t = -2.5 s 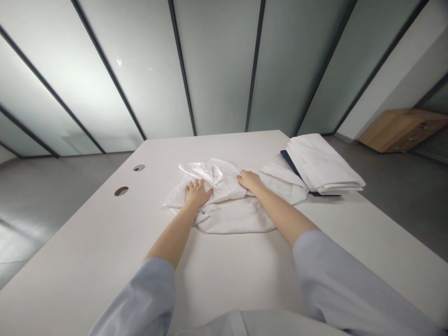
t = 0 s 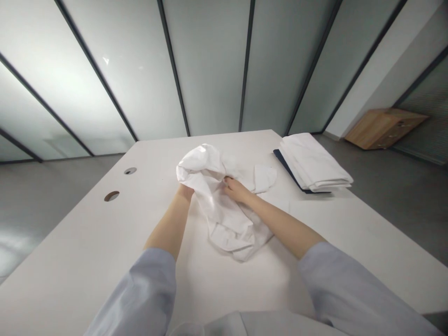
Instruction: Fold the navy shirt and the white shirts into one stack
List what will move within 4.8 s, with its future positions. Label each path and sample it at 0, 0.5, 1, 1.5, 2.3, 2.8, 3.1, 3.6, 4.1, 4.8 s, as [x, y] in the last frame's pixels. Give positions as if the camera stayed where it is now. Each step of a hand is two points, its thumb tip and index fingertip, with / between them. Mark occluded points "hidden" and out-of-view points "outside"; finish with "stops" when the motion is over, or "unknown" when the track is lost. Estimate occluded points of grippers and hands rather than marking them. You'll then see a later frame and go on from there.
white long-sleeved shirt: [223, 205] [221, 207] [232, 193] [218, 203] [210, 189] [215, 183] [217, 179] [216, 173] [216, 169] [218, 169]
right hand: [224, 187]/[219, 183] [218, 180]/[221, 182] unknown

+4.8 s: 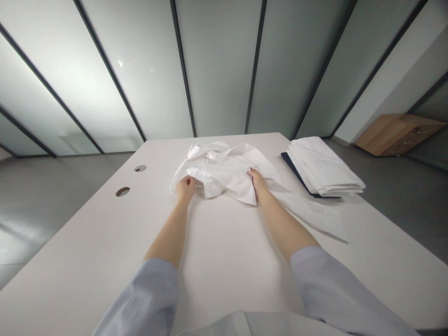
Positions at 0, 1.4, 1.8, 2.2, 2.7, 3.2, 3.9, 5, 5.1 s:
white long-sleeved shirt: [225, 170] [227, 169] [227, 168] [224, 169] [219, 181] [222, 182] [224, 196] [220, 220] [219, 225]
left hand: [192, 179]/[194, 182] [185, 170]/[197, 170] unknown
right hand: [248, 172]/[246, 166] [262, 168]/[261, 165] [241, 171]/[238, 169] [235, 178]/[234, 177] [237, 178]/[238, 179] [248, 188]/[246, 182] [248, 189]/[247, 185] [231, 188]/[230, 181] [231, 188]/[230, 181]

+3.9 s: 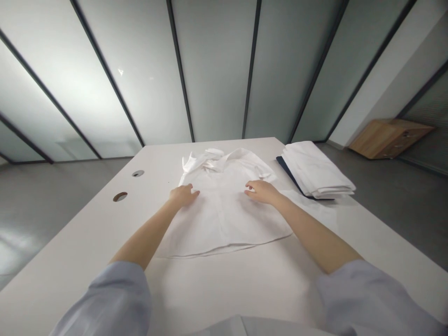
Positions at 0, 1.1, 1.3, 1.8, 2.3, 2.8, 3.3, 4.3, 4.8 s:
white long-sleeved shirt: [221, 200] [218, 224] [217, 229] [217, 235] [219, 234] [219, 234] [219, 233] [217, 226] [217, 217]
left hand: [199, 195]/[193, 191] [189, 177]/[189, 176] [172, 173]/[173, 176] [173, 174]/[173, 172] [143, 172]/[141, 171] [202, 187]/[201, 181] [202, 190]/[200, 183] [198, 190]/[191, 184] [203, 186]/[195, 180]
right hand: [245, 192]/[244, 189] [228, 192]/[227, 185] [229, 192]/[227, 186] [231, 187]/[231, 188] [235, 189]/[233, 189] [226, 178]/[228, 181] unknown

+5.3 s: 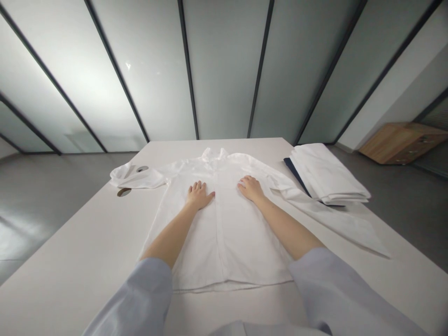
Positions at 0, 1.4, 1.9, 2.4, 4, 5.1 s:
left hand: [213, 192]/[206, 185] [207, 192]/[204, 188] [207, 192]/[205, 188] [207, 193]/[205, 189] [198, 186]/[200, 186] [186, 194]/[187, 190]
right hand: [238, 185]/[239, 182] [288, 172]/[288, 171] unknown

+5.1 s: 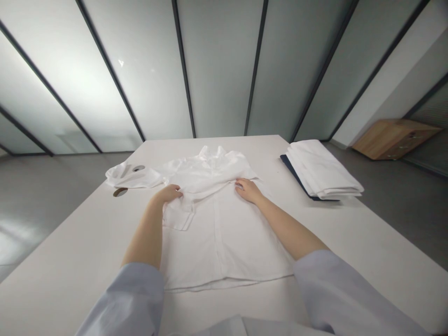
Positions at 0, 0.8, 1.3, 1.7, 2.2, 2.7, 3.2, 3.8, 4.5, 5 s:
white long-sleeved shirt: [219, 214] [219, 213] [219, 212] [218, 216] [217, 210] [216, 209] [222, 217] [223, 220] [223, 222] [222, 213]
left hand: [184, 193]/[185, 188] [185, 193]/[188, 188] [184, 193]/[184, 192] [187, 196]/[187, 193] [174, 217]/[179, 206] [190, 196]/[188, 187] [208, 190]/[203, 180] [206, 187]/[204, 183] [208, 191]/[204, 182] [206, 187]/[201, 179]
right hand: [236, 188]/[233, 185] [236, 182]/[235, 180] [243, 176]/[242, 182] [247, 178]/[249, 174] [250, 176]/[251, 174] [254, 177]/[256, 174] [255, 169]/[258, 166] [250, 164]/[251, 161] [238, 166]/[242, 159] [235, 187]/[239, 179]

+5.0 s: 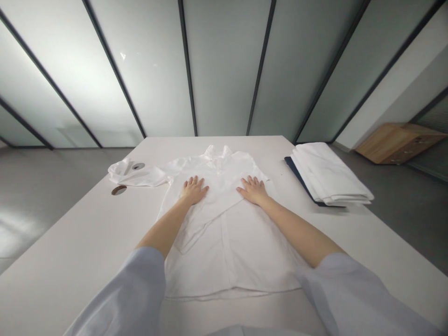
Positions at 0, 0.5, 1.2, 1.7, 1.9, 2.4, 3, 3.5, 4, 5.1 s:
left hand: [207, 187]/[203, 179] [203, 190]/[192, 182] [207, 200]/[201, 188] [167, 185]/[166, 183] [162, 183]/[160, 179] [154, 173]/[158, 177] [210, 188]/[208, 181] [205, 188]/[204, 185] [199, 187]/[202, 185] [184, 183]/[191, 180]
right hand: [237, 189]/[241, 180] [237, 188]/[242, 180] [241, 188]/[245, 178] [241, 188]/[246, 179] [241, 188]/[246, 179] [241, 188]/[246, 180] [242, 188]/[245, 180] [221, 180]/[216, 172] [272, 165]/[265, 163] [266, 195]/[262, 190]

